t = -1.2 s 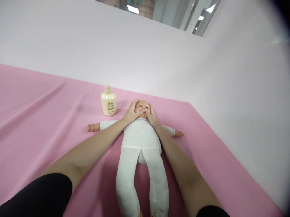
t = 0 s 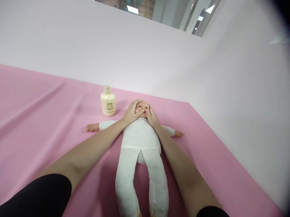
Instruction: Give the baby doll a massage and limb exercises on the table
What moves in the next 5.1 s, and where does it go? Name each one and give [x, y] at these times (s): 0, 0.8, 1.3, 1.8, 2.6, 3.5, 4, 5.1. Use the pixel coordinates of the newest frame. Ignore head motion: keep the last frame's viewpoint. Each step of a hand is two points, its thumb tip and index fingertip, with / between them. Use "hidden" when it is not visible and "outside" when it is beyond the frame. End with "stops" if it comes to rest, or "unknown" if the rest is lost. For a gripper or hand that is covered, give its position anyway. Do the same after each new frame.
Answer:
left hand: [143, 111]/[141, 101] [136, 104]/[140, 100] [145, 113]/[140, 100] [137, 105]/[140, 100] [145, 114]/[140, 100] [145, 116]/[141, 100] [145, 115]/[141, 100] [145, 113]/[140, 100]
right hand: [146, 109]/[147, 103] [150, 107]/[146, 104] [143, 111]/[148, 103] [151, 106]/[148, 103] [142, 113]/[149, 103] stops

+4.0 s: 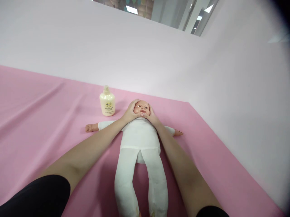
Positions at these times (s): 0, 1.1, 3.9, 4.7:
left hand: [144, 115]/[140, 100] [144, 113]/[140, 100] [137, 106]/[139, 100] [137, 129]/[138, 120]

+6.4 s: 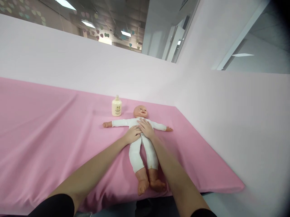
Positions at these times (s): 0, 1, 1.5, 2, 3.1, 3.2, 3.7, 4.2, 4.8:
right hand: [139, 125]/[136, 121] [134, 130]/[132, 124] [140, 123]/[139, 119] [138, 132]/[138, 123] [137, 131]/[135, 123] [138, 128]/[134, 123] [141, 127]/[144, 120] [138, 133]/[136, 135] [145, 127]/[144, 121]

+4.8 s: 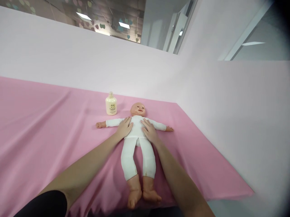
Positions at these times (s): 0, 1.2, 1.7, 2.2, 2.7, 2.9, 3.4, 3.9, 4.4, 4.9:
left hand: [132, 123]/[130, 118] [126, 122]/[125, 120] [126, 122]/[125, 121] [141, 130]/[142, 123] [155, 165]/[161, 159] [159, 179]/[162, 176] [134, 125]/[135, 121] [113, 119]/[111, 115] [105, 113]/[98, 113] [115, 114]/[110, 113]
right hand: [143, 127]/[141, 121] [129, 144]/[125, 136] [127, 145]/[124, 138] [148, 125]/[148, 121] [153, 125]/[152, 121] [153, 125]/[152, 121] [155, 125]/[154, 121] [162, 125]/[165, 122] [169, 122]/[173, 121] [166, 118]/[164, 118]

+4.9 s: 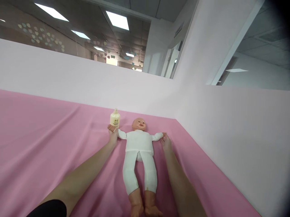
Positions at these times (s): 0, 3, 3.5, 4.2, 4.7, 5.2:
left hand: [118, 128]/[114, 127] [124, 129]/[123, 123] [129, 131]/[129, 125] [128, 130]/[126, 124] [121, 127]/[119, 123] [125, 128]/[124, 123]
right hand: [166, 133]/[164, 133] [159, 134]/[163, 129] [154, 134]/[156, 128] [153, 135]/[155, 129] [160, 133]/[164, 129] [157, 134]/[161, 128]

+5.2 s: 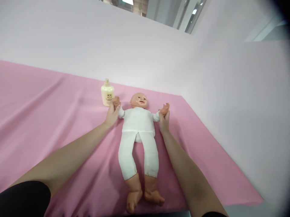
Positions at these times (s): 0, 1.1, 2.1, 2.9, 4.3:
left hand: [120, 105]/[119, 99] [116, 103]/[114, 99] [110, 104]/[109, 102] [114, 103]/[112, 102] [111, 103]/[111, 103]
right hand: [160, 113]/[165, 105] [162, 112]/[166, 105] [167, 113]/[171, 109] [162, 112]/[167, 106] [168, 114]/[172, 110]

